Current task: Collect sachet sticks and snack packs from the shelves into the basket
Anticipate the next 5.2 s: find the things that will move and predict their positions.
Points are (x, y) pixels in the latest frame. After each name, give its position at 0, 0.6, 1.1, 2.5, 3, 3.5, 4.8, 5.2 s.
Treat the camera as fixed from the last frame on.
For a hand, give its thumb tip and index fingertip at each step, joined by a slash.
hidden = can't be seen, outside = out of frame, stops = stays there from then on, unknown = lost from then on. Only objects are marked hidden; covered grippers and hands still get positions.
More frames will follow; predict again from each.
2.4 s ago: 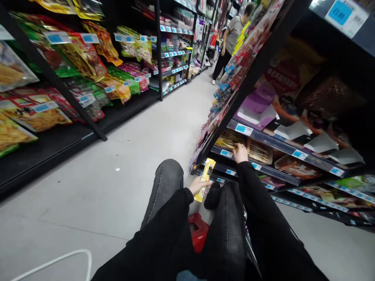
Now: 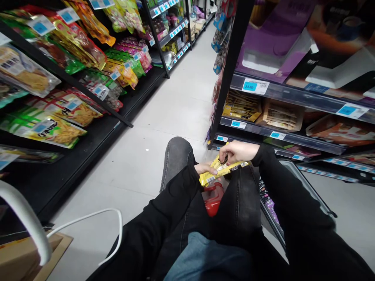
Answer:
bunch of yellow sachet sticks: (213, 167) (217, 156) (218, 159) (210, 151) (211, 152) (212, 152) (212, 154) (206, 148)
yellow sachet stick: (224, 171) (230, 157) (222, 161) hidden hidden hidden hidden hidden
yellow sachet stick: hidden hidden hidden (249, 103) (225, 150) (222, 157) hidden hidden
left hand: (218, 174)/(226, 169) (223, 169)/(225, 163) (216, 150)/(226, 162) (217, 156)/(217, 152) (219, 155)/(219, 153) (221, 156)/(219, 153) (217, 162)/(220, 153) (211, 154)/(215, 147)
right hand: (229, 163)/(223, 162) (230, 150)/(234, 148) (229, 148)/(230, 144) (252, 107)/(250, 108) (226, 148)/(228, 151) (223, 153)/(224, 152) (221, 144)/(218, 141) (249, 101)/(249, 102)

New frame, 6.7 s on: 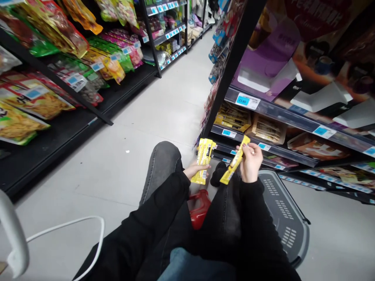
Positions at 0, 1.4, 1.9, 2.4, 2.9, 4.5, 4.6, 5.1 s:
yellow sachet stick: hidden hidden (247, 128) (209, 167) (208, 165) hidden hidden hidden
left hand: (211, 167)/(208, 163) (202, 166)/(207, 160) (204, 165)/(207, 162) (208, 171)/(211, 164) (205, 164)/(210, 163) (200, 165)/(207, 155) (199, 165)/(207, 154) (197, 166)/(209, 159)
right hand: (243, 145)/(249, 146) (237, 118)/(236, 116) (254, 130)/(252, 125) (215, 161)/(216, 156) (212, 162)/(214, 156) (240, 110)/(239, 108) (243, 113)/(241, 110) (243, 154)/(237, 153)

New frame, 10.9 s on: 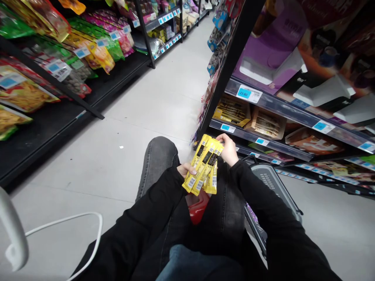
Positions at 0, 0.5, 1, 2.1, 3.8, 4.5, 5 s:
bunch of yellow sachet sticks: (202, 165) (196, 155) (194, 151) (199, 155) stops
yellow sachet stick: hidden hidden hidden hidden hidden (247, 146) (236, 160)
left hand: (194, 173)/(211, 167) (190, 161)/(205, 150) (188, 157)/(202, 146) (194, 163)/(205, 156) (190, 164)/(207, 155) stops
right hand: (216, 142)/(216, 141) (239, 115)/(236, 111) (244, 109)/(245, 109) (222, 136)/(221, 139) unknown

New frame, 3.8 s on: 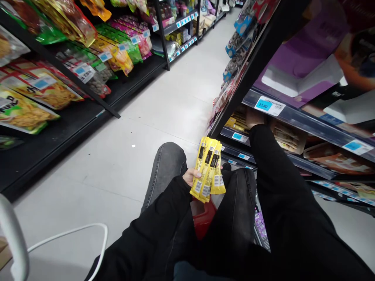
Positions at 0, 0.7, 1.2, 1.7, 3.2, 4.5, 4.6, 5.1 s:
bunch of yellow sachet sticks: (208, 168) (210, 169) (210, 170) (210, 171) (226, 177) (232, 192) (232, 191) (229, 188)
yellow sachet stick: hidden (265, 163) (252, 180) (231, 178) hidden hidden hidden hidden
yellow sachet stick: hidden hidden hidden hidden hidden (257, 207) (257, 205) (295, 220)
left hand: (200, 177)/(219, 167) (202, 177)/(220, 167) (203, 178)/(220, 167) (203, 178)/(218, 171) (225, 180)/(231, 170) (227, 201)/(235, 199) (227, 202)/(235, 199) (227, 199)/(239, 187)

